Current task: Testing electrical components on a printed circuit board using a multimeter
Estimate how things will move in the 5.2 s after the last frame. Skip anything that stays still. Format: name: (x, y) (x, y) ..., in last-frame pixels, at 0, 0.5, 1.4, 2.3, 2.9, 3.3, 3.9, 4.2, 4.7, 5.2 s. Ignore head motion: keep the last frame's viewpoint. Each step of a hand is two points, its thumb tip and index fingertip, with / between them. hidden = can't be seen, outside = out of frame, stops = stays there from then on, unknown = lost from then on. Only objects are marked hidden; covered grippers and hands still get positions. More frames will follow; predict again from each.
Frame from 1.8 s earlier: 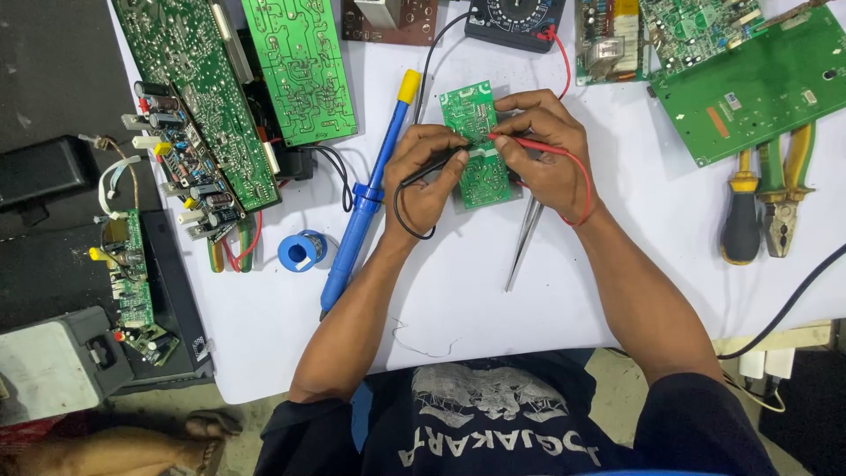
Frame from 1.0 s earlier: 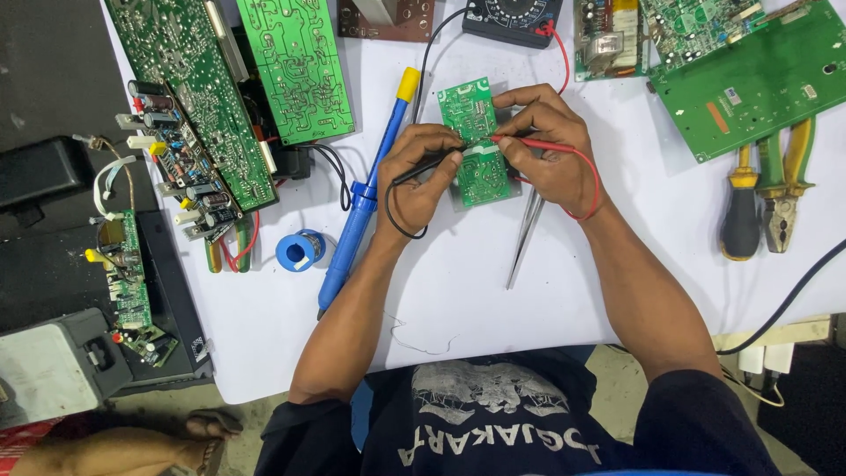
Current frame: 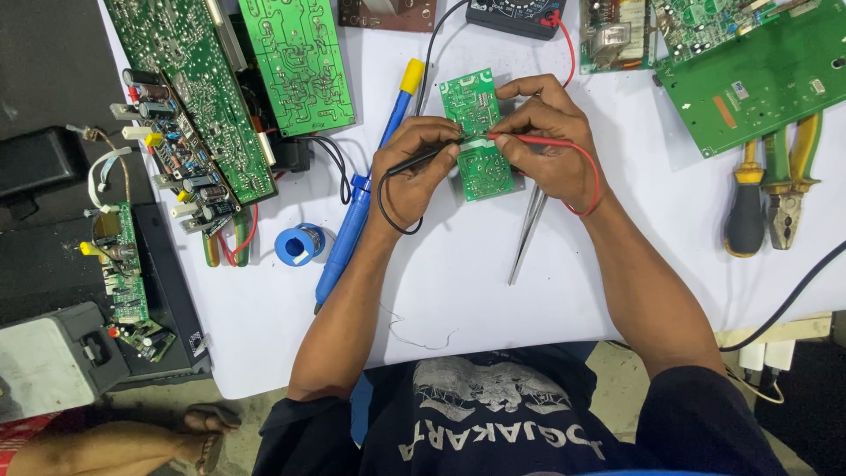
small green circuit board with white stripe: (477, 135) (477, 135) (477, 135) (475, 137) (467, 120) (463, 116) stops

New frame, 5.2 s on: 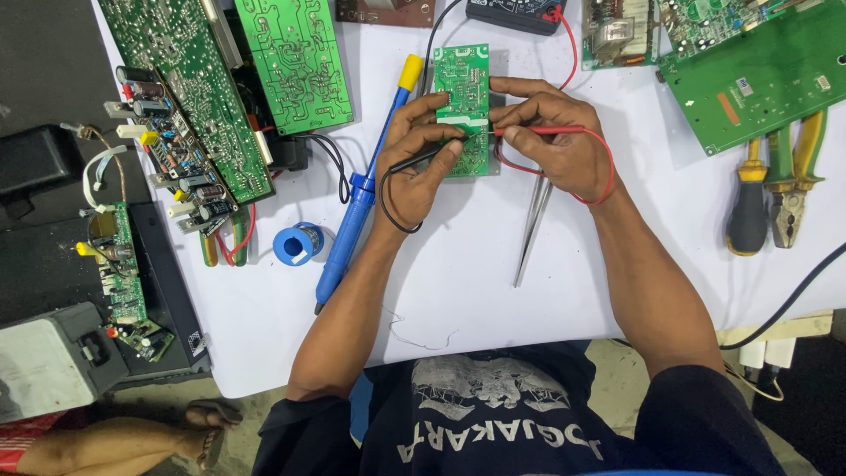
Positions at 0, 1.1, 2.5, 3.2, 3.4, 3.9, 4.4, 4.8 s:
left hand: (455, 144)/(460, 133) (456, 145)/(460, 131) (457, 149)/(460, 138) (460, 156)/(464, 147) (461, 159)/(466, 151) (462, 164)/(469, 157) (459, 160)/(465, 152) (460, 159)/(466, 151)
right hand: (506, 130)/(500, 128) (506, 130)/(499, 128) (505, 136)/(500, 136) (504, 146)/(498, 142) (504, 151)/(500, 148) stops

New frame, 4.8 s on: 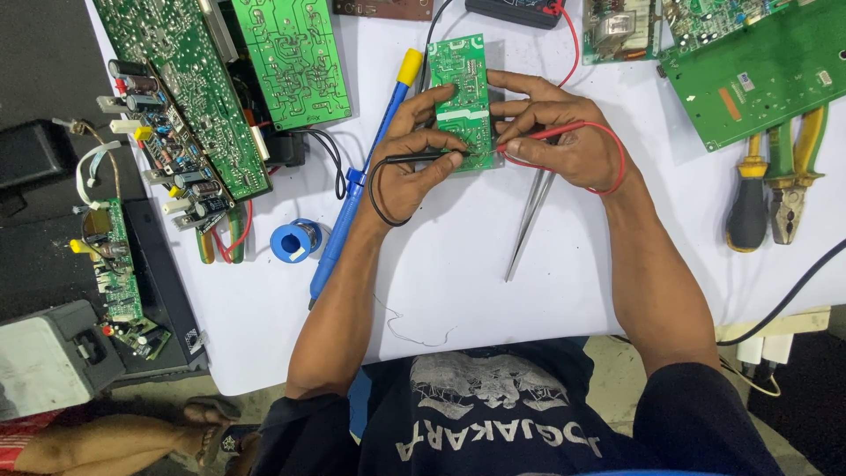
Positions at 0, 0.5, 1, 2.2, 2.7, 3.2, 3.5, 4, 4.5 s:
red multimeter probe: (539, 135) (533, 134) (531, 133) (528, 142) stops
left hand: (460, 154)/(466, 146) (456, 151)/(463, 145) (456, 149)/(463, 141) (454, 153)/(461, 148) (452, 150)/(457, 147) (451, 148)/(455, 141) (451, 146)/(456, 139) stops
right hand: (506, 146)/(500, 144) (501, 144)/(495, 140) (500, 142)/(493, 136) (497, 151)/(493, 143) (498, 150)/(493, 143) (494, 143)/(487, 134) stops

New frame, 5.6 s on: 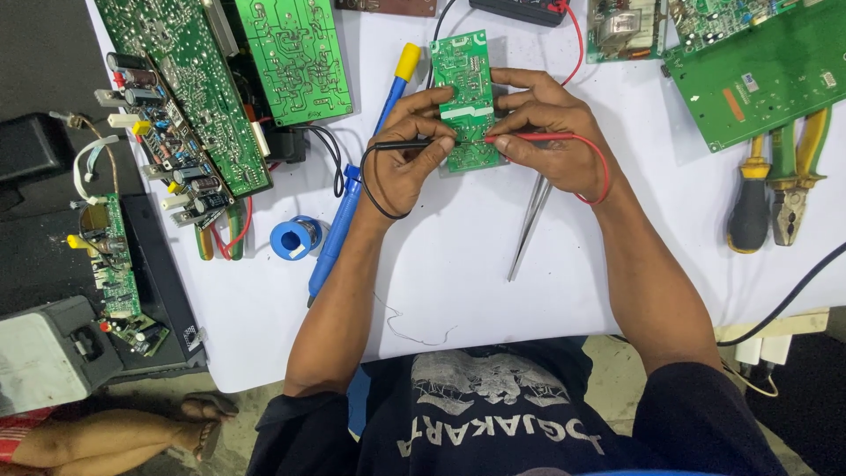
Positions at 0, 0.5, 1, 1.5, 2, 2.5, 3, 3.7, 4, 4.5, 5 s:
black multimeter probe: (414, 144) (412, 140) (415, 142) (413, 139) (417, 145) (407, 142) (408, 152) (413, 196) stops
red multimeter probe: (526, 136) (526, 140) (526, 139) (525, 137) (526, 141) (530, 140) (519, 147) (519, 181) (514, 188) stops
left hand: (450, 140)/(454, 135) (446, 136)/(454, 130) (448, 136)/(456, 130) (446, 135)/(455, 131) (450, 138)/(459, 132) (443, 137)/(451, 137) (441, 145)/(446, 140) (445, 182)/(442, 171) stops
right hand: (497, 142)/(488, 134) (494, 145)/(488, 137) (496, 146)/(489, 137) (496, 142)/(489, 133) (497, 146)/(488, 138) (501, 146)/(492, 137) (489, 151)/(484, 142) (486, 175)/(490, 162) (482, 182)/(484, 169) stops

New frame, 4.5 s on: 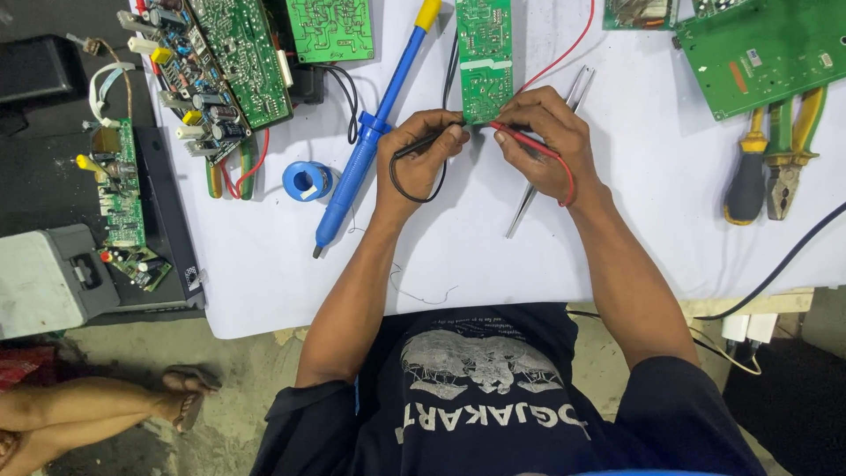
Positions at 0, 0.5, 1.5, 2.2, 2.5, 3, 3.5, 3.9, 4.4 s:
red multimeter probe: (526, 140) (528, 139) (521, 138) (520, 138) (523, 135) (527, 129) (526, 129) (524, 124) (528, 121)
right hand: (495, 132)/(495, 122) (501, 129)/(502, 120) (494, 130)/(496, 117) (493, 127)/(493, 115) (496, 126)/(498, 113) (501, 118)/(503, 105) (501, 120)/(501, 106) (499, 114)/(501, 97) (505, 109)/(507, 96)

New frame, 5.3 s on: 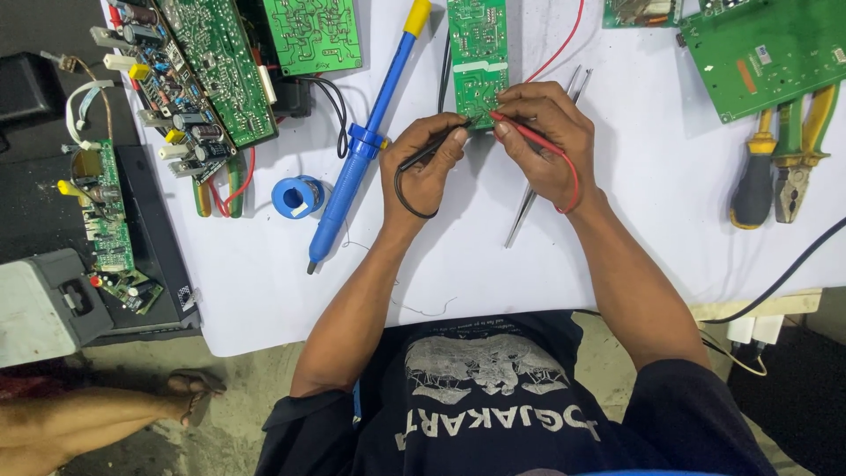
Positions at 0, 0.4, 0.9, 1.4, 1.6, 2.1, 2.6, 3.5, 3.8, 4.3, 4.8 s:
right hand: (498, 123)/(499, 109) (502, 124)/(502, 118) (502, 126)/(501, 121) (497, 130)/(498, 124) (497, 132)/(497, 126) stops

